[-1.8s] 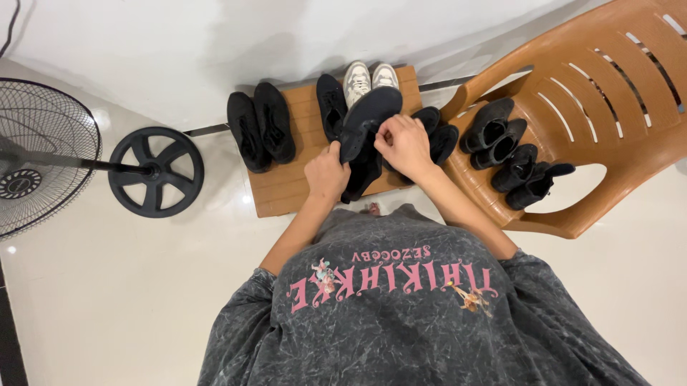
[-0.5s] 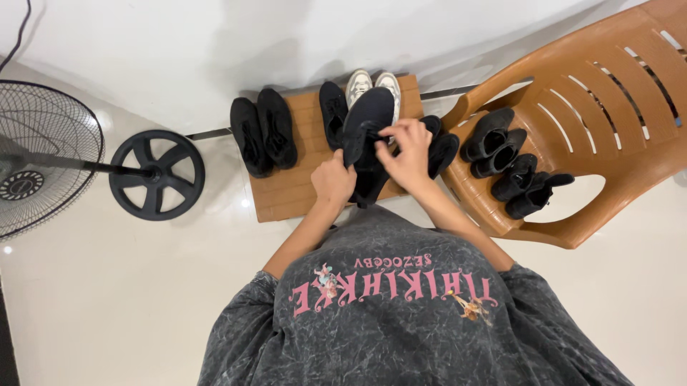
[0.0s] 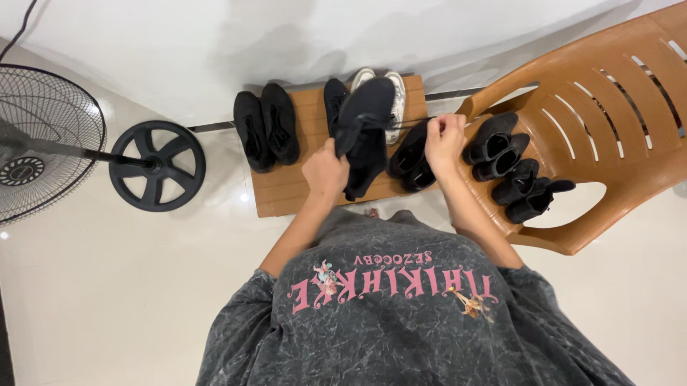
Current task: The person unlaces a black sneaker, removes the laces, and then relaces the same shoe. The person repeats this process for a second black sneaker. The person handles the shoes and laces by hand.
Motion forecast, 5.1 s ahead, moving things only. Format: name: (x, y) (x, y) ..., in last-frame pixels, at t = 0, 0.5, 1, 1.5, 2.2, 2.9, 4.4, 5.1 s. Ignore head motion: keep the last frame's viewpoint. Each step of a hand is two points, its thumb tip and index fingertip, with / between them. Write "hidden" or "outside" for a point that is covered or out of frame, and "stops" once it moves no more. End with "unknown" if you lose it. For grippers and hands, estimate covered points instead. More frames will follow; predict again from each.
black sneaker: (365, 136) (367, 137) (347, 129) (363, 134) (383, 137) (356, 137) (371, 158) (363, 144)
black shoelace: (411, 123) (436, 119) (459, 115) (379, 126) (426, 105) hidden hidden (409, 134)
left hand: (343, 155)/(333, 144) (355, 161)/(346, 155) (331, 152)/(323, 144) (346, 161)/(337, 148) (357, 156)/(349, 149) (336, 157)/(329, 147) (352, 168)/(348, 160) (341, 161)/(338, 153)
right hand: (431, 118)/(435, 118) (370, 136)/(374, 128) (461, 123)/(459, 126) (381, 129)/(385, 125) (444, 104)/(446, 109) (435, 118)/(443, 107) (389, 137)/(390, 132) (408, 133)/(412, 122)

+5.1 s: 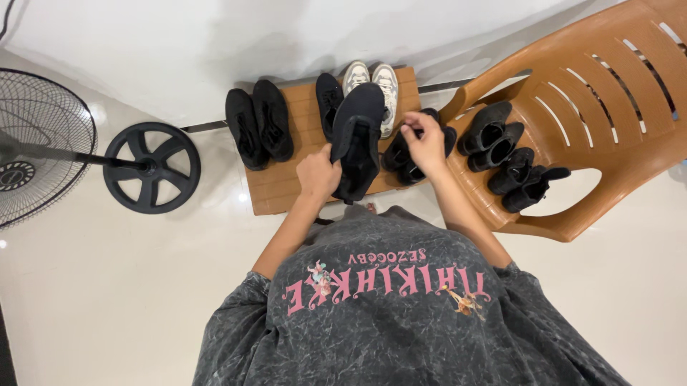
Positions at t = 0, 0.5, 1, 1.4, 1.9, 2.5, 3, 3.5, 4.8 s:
black sneaker: (357, 140) (361, 136) (364, 137) (360, 135) (355, 133) (364, 139) (365, 140) (352, 138) (332, 138)
black shoelace: (404, 129) (382, 143) (381, 139) (379, 155) (377, 154) (404, 120) (386, 131) (410, 128) (379, 171)
left hand: (336, 158)/(333, 151) (338, 159)/(337, 151) (340, 160)/(338, 150) (341, 157)/(335, 151) (338, 155)/(333, 151) (341, 161)/(336, 146) (343, 161)/(339, 148) (333, 159)/(327, 148) (309, 162)/(300, 159)
right hand: (403, 128)/(406, 116) (383, 131)/(389, 132) (380, 134)/(384, 130) (377, 137)/(378, 146) (373, 152)/(378, 144) (426, 113)/(432, 113) (392, 135)/(393, 124) (464, 102)/(466, 104) (346, 146)/(353, 149)

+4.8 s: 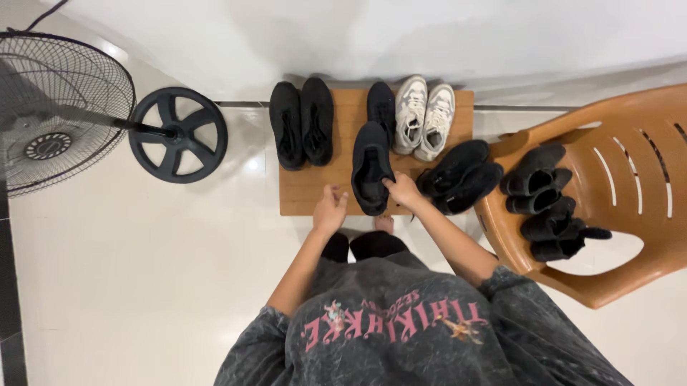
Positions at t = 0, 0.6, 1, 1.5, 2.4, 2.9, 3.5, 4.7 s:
black sneaker: (371, 167) (354, 116) (360, 114) (361, 138) stops
black shoelace: (414, 210) (417, 163) (414, 161) (382, 175) (411, 132) (385, 136) (347, 148) (368, 159)
left hand: (346, 192)/(335, 185) (324, 182)/(321, 176) (322, 188)/(319, 181) (384, 193)/(387, 191) (403, 161)/(416, 164) (329, 107)/(341, 105) (260, 133)/(273, 128) (277, 139)/(296, 132)
right hand: (385, 179)/(390, 180) (363, 128)/(373, 124) (368, 131)/(373, 119) (400, 128)/(399, 120) (422, 173)/(434, 129) (421, 152)/(414, 162) (434, 151)/(437, 158) (440, 160)/(439, 163)

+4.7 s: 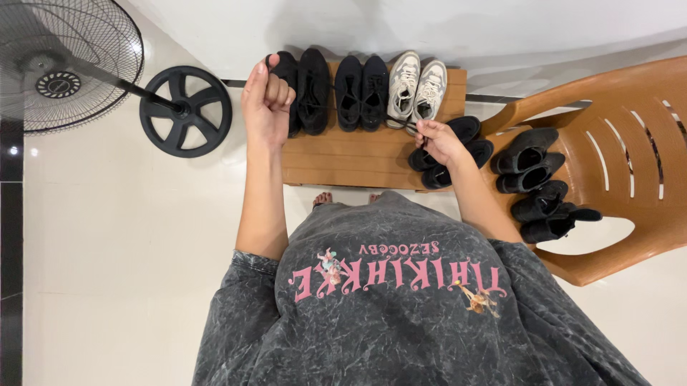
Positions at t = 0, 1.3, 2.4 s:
left hand: (259, 65)/(278, 60) (291, 77)/(294, 82) (250, 71)/(256, 70)
right hand: (419, 123)/(418, 126) (426, 126)/(422, 128) (448, 120)/(447, 124)

